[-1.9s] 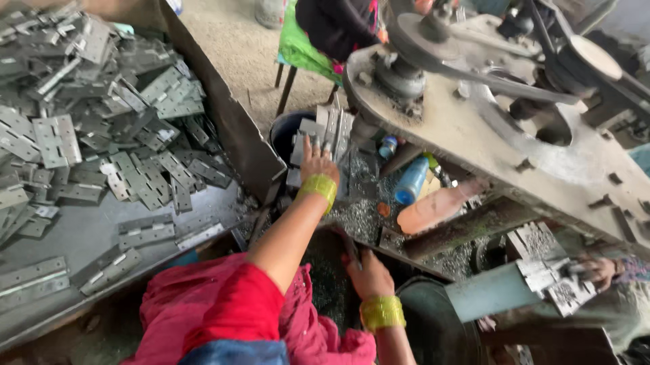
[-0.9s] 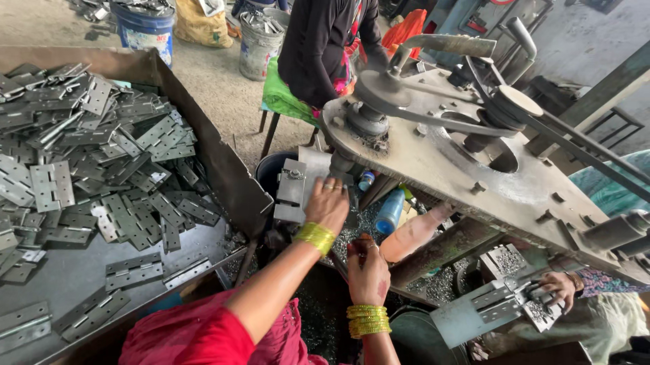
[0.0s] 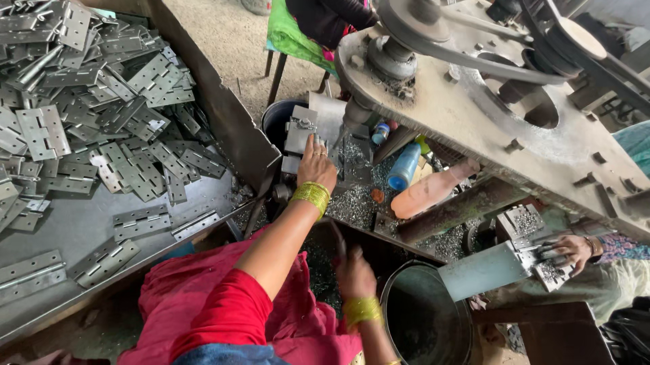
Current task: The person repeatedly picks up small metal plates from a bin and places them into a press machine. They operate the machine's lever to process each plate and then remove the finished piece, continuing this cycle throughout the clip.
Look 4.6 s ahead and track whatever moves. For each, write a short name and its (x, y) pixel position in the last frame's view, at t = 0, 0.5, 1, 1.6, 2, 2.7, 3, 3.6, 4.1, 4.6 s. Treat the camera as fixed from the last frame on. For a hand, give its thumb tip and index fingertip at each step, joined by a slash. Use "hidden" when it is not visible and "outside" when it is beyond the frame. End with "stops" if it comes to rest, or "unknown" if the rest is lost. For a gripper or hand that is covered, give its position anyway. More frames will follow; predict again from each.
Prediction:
bent metal press lever: (336, 233) (337, 227) (337, 227) (336, 230) (340, 219) (333, 205) (328, 190) (328, 193) (327, 195) (329, 200)
steel hinge: (323, 150) (321, 144) (319, 135) (325, 130) (319, 129) hidden hidden hidden hidden hidden
steel hinge: (105, 263) (105, 263) (105, 263) (105, 263) (105, 263) (105, 263) (120, 249) (112, 237) (117, 246) (111, 249)
left hand: (332, 165)/(323, 159) (328, 162)/(321, 159) (326, 155)/(323, 145) (335, 157)/(328, 149) (328, 154)/(320, 144) (192, 218)/(203, 201) (145, 245)/(116, 218) (142, 248)/(119, 217) (115, 254)/(103, 245) (108, 256)/(90, 249)
right hand: (342, 260)/(355, 247) (341, 251)/(351, 248) (341, 256)/(350, 252) (338, 263)/(349, 258) (343, 244)/(356, 243) (354, 230)/(364, 222) (356, 188)/(363, 187) (352, 196)/(358, 198) (351, 199)/(356, 199) (347, 208)/(352, 207)

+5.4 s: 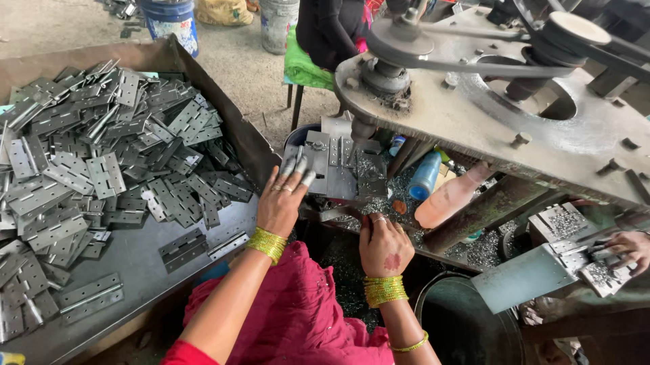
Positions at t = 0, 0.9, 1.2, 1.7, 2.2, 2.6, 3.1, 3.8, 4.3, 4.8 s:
bent metal press lever: (348, 212) (357, 220) (356, 243) (358, 244) (358, 245) (358, 244) (357, 250) (358, 218) (358, 218) (358, 233)
steel hinge: (303, 167) (337, 158) (336, 151) (341, 138) (340, 132) (340, 132) (340, 127) (347, 186) (338, 175) (339, 174)
left hand: (299, 190)/(309, 175) (345, 199)/(334, 192) (345, 187)/(334, 182) (346, 177)/(337, 164) (340, 175)/(335, 165) (336, 183)/(334, 169) (343, 166)/(337, 151) (344, 199)/(347, 188) (342, 197)/(339, 188) (348, 190)/(337, 185)
right hand: (367, 219)/(371, 218) (362, 239)/(375, 237) (365, 271)/(379, 252) (367, 268)/(376, 266) (363, 270)/(375, 270) (365, 267)/(371, 265) (362, 280)/(373, 277) (375, 213)/(383, 211) (378, 214)/(384, 213) (367, 247)/(379, 243)

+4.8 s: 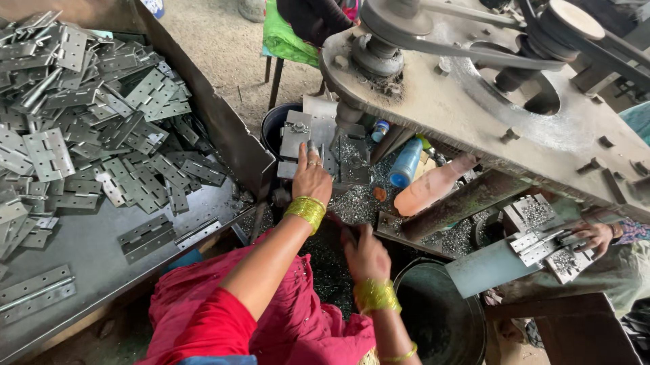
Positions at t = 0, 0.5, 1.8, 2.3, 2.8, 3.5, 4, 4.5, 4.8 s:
bent metal press lever: (337, 221) (339, 224) (340, 225) (342, 227) (324, 195) (330, 203) (338, 211) (334, 237) (341, 219)
steel hinge: (320, 159) (320, 157) (320, 132) hidden hidden hidden hidden hidden hidden
steel hinge: (147, 238) (147, 238) (147, 238) (147, 238) (158, 229) (283, 191) (322, 136) (322, 129) (323, 122)
left hand: (328, 177)/(316, 171) (325, 180)/(317, 176) (325, 165)/(319, 154) (313, 183)/(315, 166) (162, 236)/(155, 215) (281, 183)/(274, 163) (325, 191)/(317, 190) (329, 179)/(320, 180) (326, 167)/(321, 166)
right hand: (346, 236)/(358, 231) (346, 248)/(356, 247) (344, 250)/(358, 248) (345, 256)/(357, 256) (347, 200)/(359, 195) (342, 217)/(354, 219) (332, 233)/(351, 220) (340, 267)/(351, 259) (349, 244)/(361, 242)

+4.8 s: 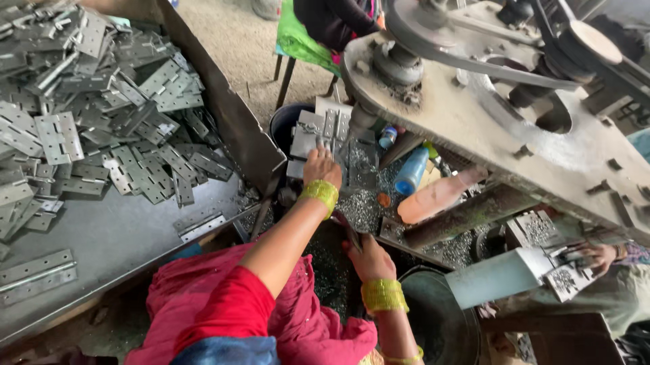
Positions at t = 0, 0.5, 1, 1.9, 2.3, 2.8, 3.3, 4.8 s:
bent metal press lever: (344, 223) (346, 229) (341, 235) (353, 221) (347, 216) (338, 236) (339, 238) (335, 206)
steel hinge: (335, 126) (336, 118) (337, 112) (357, 146) (331, 172) (328, 160) (329, 153) hidden
left hand: (333, 170)/(328, 169) (331, 163)/(326, 163) (334, 156)/(327, 151) (357, 165)/(353, 162) (333, 190)/(327, 182) (334, 174)/(328, 162) (330, 167)/(326, 158) (203, 227)/(197, 198)
right hand: (351, 249)/(362, 248) (349, 254)/(362, 249) (347, 262)/(355, 259) (367, 213)/(379, 203) (362, 212)/(374, 206) (341, 272)/(350, 260) (339, 268)/(350, 267) (367, 207)/(374, 202)

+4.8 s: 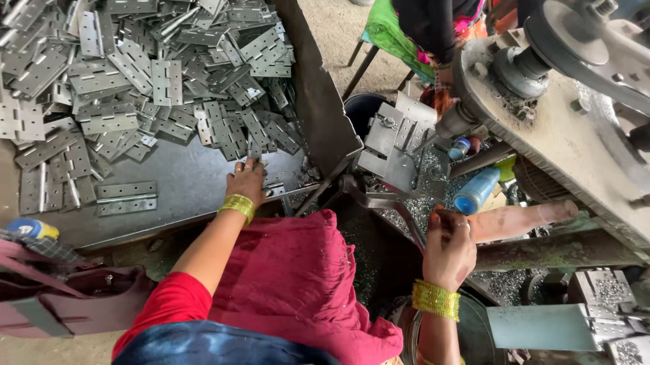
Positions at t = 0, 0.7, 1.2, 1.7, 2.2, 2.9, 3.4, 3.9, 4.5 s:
bent metal press lever: (399, 208) (404, 208) (406, 213) (408, 213) (404, 214) (395, 223) (399, 219) (387, 238) (415, 217)
steel hinge: (268, 188) (390, 164) (413, 144) (412, 141) (414, 135) (416, 127) (419, 121) (423, 112) (429, 145)
left hand: (261, 194)/(262, 166) (373, 165)/(374, 162) (389, 176)/(387, 174) (397, 193)/(384, 184) (390, 183)/(382, 181) (391, 170)/(389, 166) (395, 154)/(392, 142) (399, 153)/(395, 143) (417, 168)/(428, 152)
right hand: (434, 217)/(442, 214) (424, 214)/(432, 215) (421, 215)/(427, 215) (421, 218)/(428, 218) (414, 220)/(423, 220) (395, 248)/(405, 250) (399, 241)/(413, 242) (381, 269)/(397, 262) (437, 208)/(442, 208)

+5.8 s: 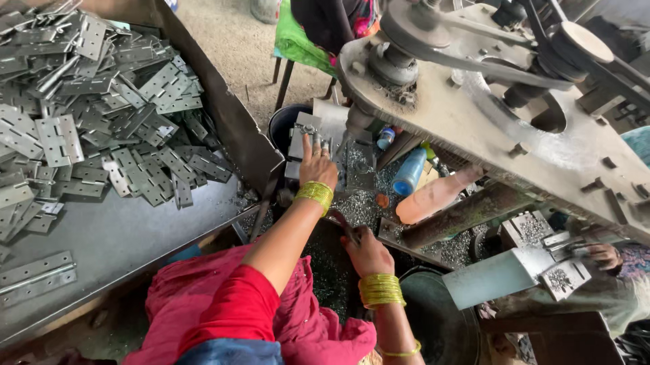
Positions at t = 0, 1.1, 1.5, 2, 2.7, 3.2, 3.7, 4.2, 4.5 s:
bent metal press lever: (340, 220) (339, 237) (341, 232) (332, 195) (323, 196) (326, 195) (331, 208) (347, 194) (347, 194)
steel hinge: (38, 278) (38, 278) (38, 278) (20, 276) (147, 243) (147, 243) (188, 201) (356, 219) (347, 228)
steel hinge: hidden hidden hidden hidden (70, 263) (126, 262) stops
bunch of steel hinges: hidden hidden outside outside outside (44, 226) (79, 257) stops
left hand: (327, 169)/(324, 171) (329, 166)/(325, 158) (319, 182)/(324, 165) (65, 240)/(18, 247) (16, 255)/outside (110, 241)/(73, 230) (199, 201)/(196, 195) (356, 225)/(351, 210) (347, 231)/(338, 202)
right hand: (349, 246)/(359, 242) (341, 261)/(352, 258) (346, 265)/(355, 261) (374, 193)/(374, 189) (376, 208)/(374, 205) (368, 200)/(368, 197) (354, 230)/(360, 226) (352, 238)/(358, 217) (365, 241)/(361, 226)

